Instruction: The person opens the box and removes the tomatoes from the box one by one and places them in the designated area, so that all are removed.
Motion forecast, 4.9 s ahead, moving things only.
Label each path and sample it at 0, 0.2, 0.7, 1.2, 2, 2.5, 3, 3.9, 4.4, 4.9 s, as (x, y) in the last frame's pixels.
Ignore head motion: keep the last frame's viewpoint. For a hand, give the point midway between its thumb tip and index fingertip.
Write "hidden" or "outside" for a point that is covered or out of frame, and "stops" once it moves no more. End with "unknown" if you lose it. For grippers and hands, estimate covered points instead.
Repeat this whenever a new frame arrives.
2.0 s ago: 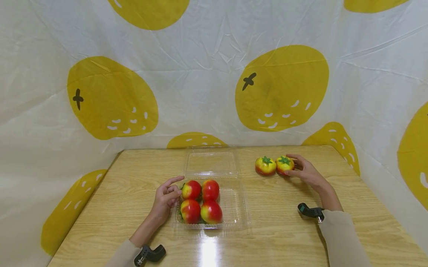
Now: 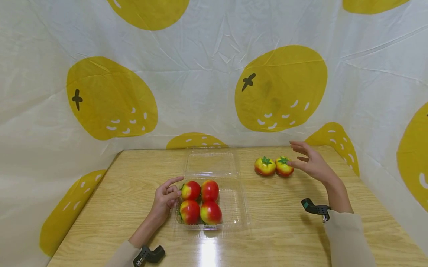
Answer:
right hand: (294, 152) (291, 152) (281, 150) (270, 153) (240, 170) (221, 185) (212, 201) (211, 214) stops

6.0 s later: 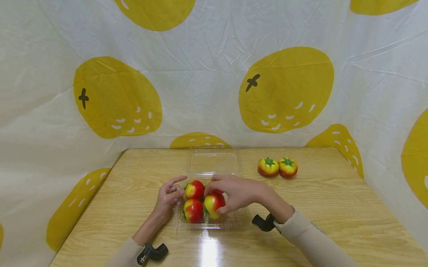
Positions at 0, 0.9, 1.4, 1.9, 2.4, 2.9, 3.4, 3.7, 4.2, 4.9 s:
red and yellow tomato: (215, 204) (221, 194) (229, 188) (238, 183) (246, 177) (251, 173) (255, 170) (257, 168) (260, 167) (263, 165)
right hand: (216, 206) (224, 195) (234, 188) (243, 183) (251, 178) (257, 172) (261, 169) (263, 168) (266, 168) (269, 166)

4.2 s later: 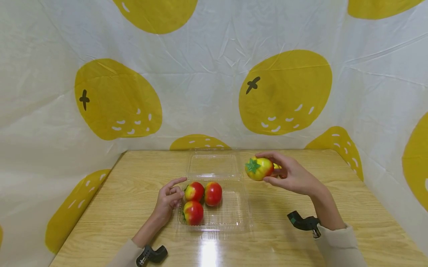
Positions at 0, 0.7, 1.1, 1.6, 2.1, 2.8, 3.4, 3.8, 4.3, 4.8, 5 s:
red and yellow tomato: (259, 168) (263, 167) (266, 166) (269, 165) (273, 163) (276, 160) (279, 160) (284, 158) (292, 156) (297, 155) (301, 154)
right hand: (265, 169) (269, 167) (271, 166) (275, 165) (279, 165) (282, 162) (285, 161) (290, 159) (298, 157) (305, 155) (308, 154)

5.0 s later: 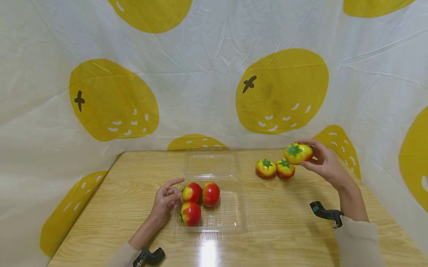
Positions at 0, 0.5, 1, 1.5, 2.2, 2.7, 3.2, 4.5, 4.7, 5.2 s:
red and yellow tomato: (298, 154) (303, 154) (307, 155) (309, 158) (310, 161) (309, 163) (308, 164) (305, 167) stops
right hand: (305, 153) (310, 154) (314, 155) (316, 158) (317, 160) (314, 161) (314, 162) (311, 164) stops

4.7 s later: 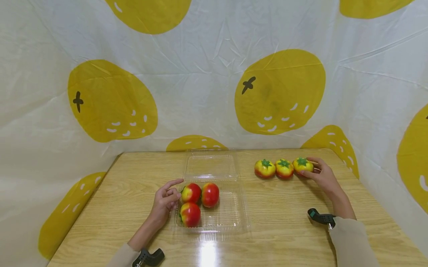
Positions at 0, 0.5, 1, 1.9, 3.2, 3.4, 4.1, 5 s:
right hand: (310, 165) (309, 166) (310, 166) (310, 166) (315, 160) (315, 158) (312, 152) (297, 150)

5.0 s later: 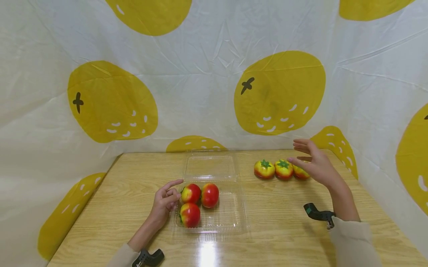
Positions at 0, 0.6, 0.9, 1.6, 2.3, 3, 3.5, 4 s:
right hand: (297, 150) (284, 152) (281, 152) (275, 153) (255, 159) (228, 170) (218, 175) (211, 185)

